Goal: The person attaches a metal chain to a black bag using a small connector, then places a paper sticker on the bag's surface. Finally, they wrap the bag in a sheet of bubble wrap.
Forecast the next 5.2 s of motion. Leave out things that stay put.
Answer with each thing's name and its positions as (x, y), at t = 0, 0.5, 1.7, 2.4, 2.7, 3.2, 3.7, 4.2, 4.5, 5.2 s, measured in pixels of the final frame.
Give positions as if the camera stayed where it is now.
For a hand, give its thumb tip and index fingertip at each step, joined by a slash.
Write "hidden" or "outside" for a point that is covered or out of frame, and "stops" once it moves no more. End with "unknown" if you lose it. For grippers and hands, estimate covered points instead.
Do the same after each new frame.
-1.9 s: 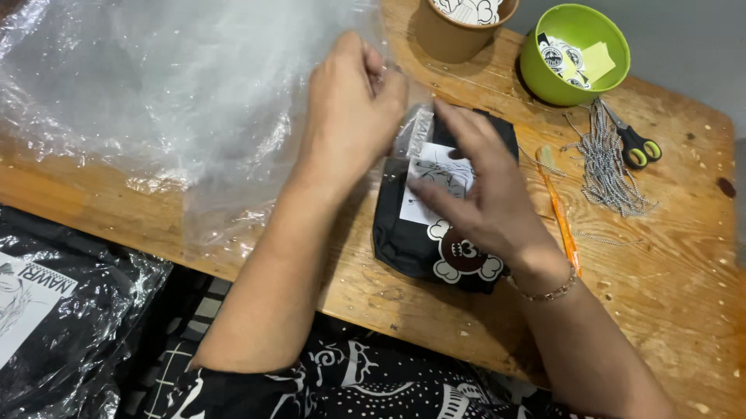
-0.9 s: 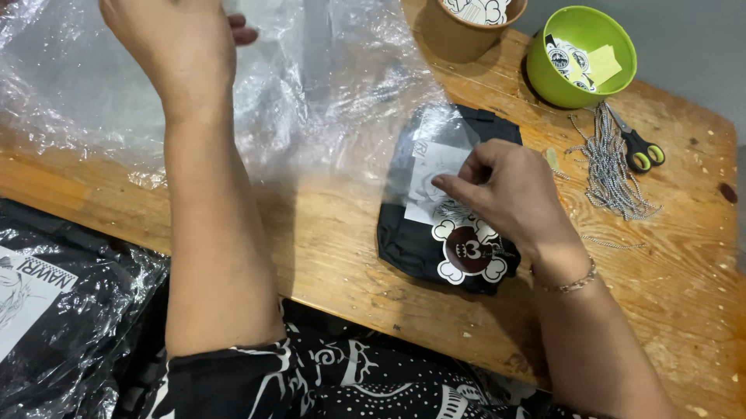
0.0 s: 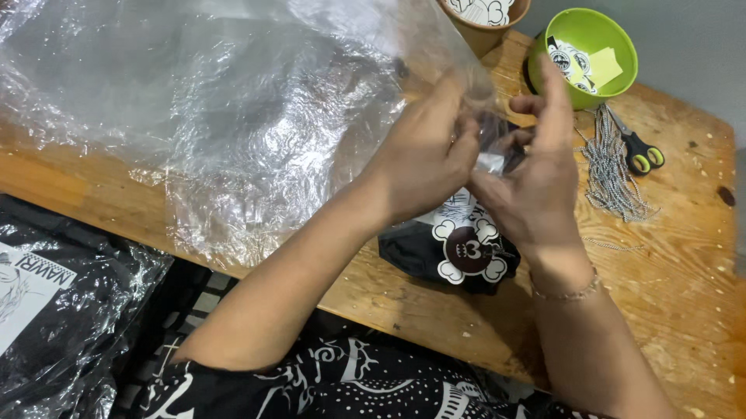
black pouch with white label and skull tag: (450, 207) (450, 207) (450, 207) (450, 207) (450, 207) (450, 207) (450, 207) (450, 207) (450, 207) (452, 192)
clear plastic bag: (379, 81) (517, 70) (408, 166) (395, 200) (387, 196) (363, 182) (345, 176) (310, 149) (303, 155) (304, 150)
left hand: (470, 135)/(494, 103) (413, 168)/(364, 120) unknown
right hand: (459, 145)/(542, 58) (559, 98)/(539, 87) (488, 220)/(470, 209) (474, 165)/(474, 164) (465, 155)/(476, 169) (468, 140)/(447, 131) (458, 153)/(435, 126) (429, 176)/(417, 160) (485, 151)/(490, 154) (483, 180)/(505, 169)

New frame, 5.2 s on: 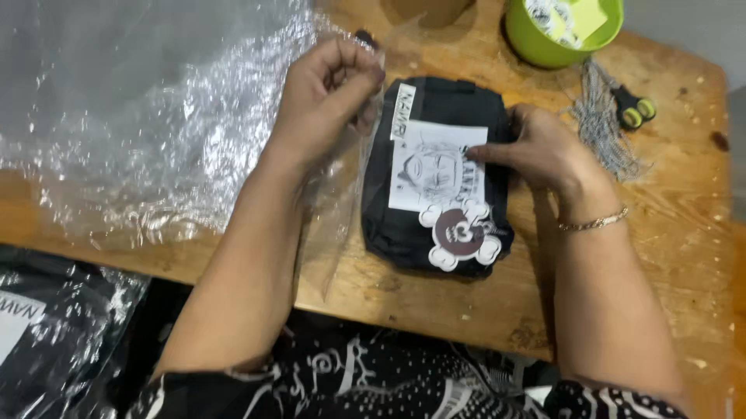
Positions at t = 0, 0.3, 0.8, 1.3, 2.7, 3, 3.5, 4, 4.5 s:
black pouch with white label and skull tag: (437, 172) (458, 172) (482, 180) (482, 180) (493, 168) (507, 172) (558, 204) (520, 198) (519, 212)
clear plastic bag: (268, 145) (281, 150) (286, 153) (294, 153) (307, 133) (308, 131) (315, 128) (317, 138) (314, 133)
left hand: (382, 70)/(376, 73) (388, 81)/(382, 83) (415, 94)/(411, 102) (418, 130)/(414, 116) (415, 118)/(424, 85) (413, 113)/(424, 76) (424, 111)/(438, 84) (442, 144)/(454, 124) (417, 135)/(398, 99)
right hand: (469, 154)/(491, 139) (492, 152)/(509, 125) (509, 135)/(554, 74) (460, 82)/(449, 87) (534, 149)/(542, 138) (550, 150)/(552, 133) (602, 166)/(606, 148) (562, 166)/(560, 150) (560, 172)/(555, 155)

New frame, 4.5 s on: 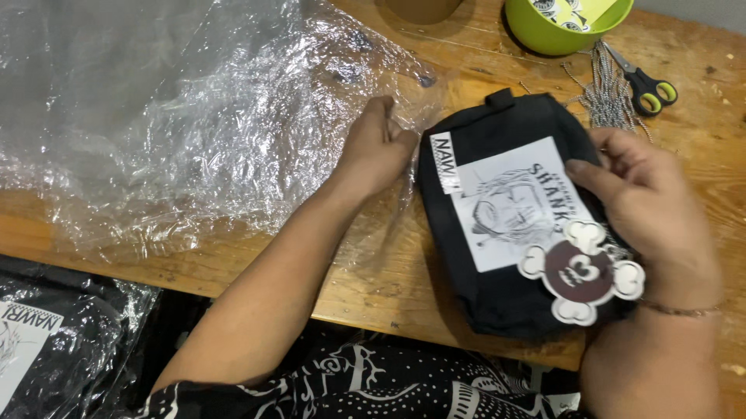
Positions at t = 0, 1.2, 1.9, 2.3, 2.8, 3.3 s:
black pouch with white label and skull tag: (519, 212) (508, 193) (469, 173) (466, 163) (461, 155) (463, 154)
clear plastic bag: (309, 140) (332, 149) (346, 147) (361, 145) (355, 138) (373, 139)
left hand: (413, 136)/(394, 100) (438, 161)/(460, 125) (442, 149)/(463, 109) (467, 171)/(462, 112) (469, 167)/(436, 103) (476, 145)/(458, 98)
right hand: (566, 167)/(560, 149) (558, 155)/(554, 141) (517, 147)/(527, 130) (509, 149)/(529, 128) (497, 152)/(529, 113) (504, 148)/(537, 113)

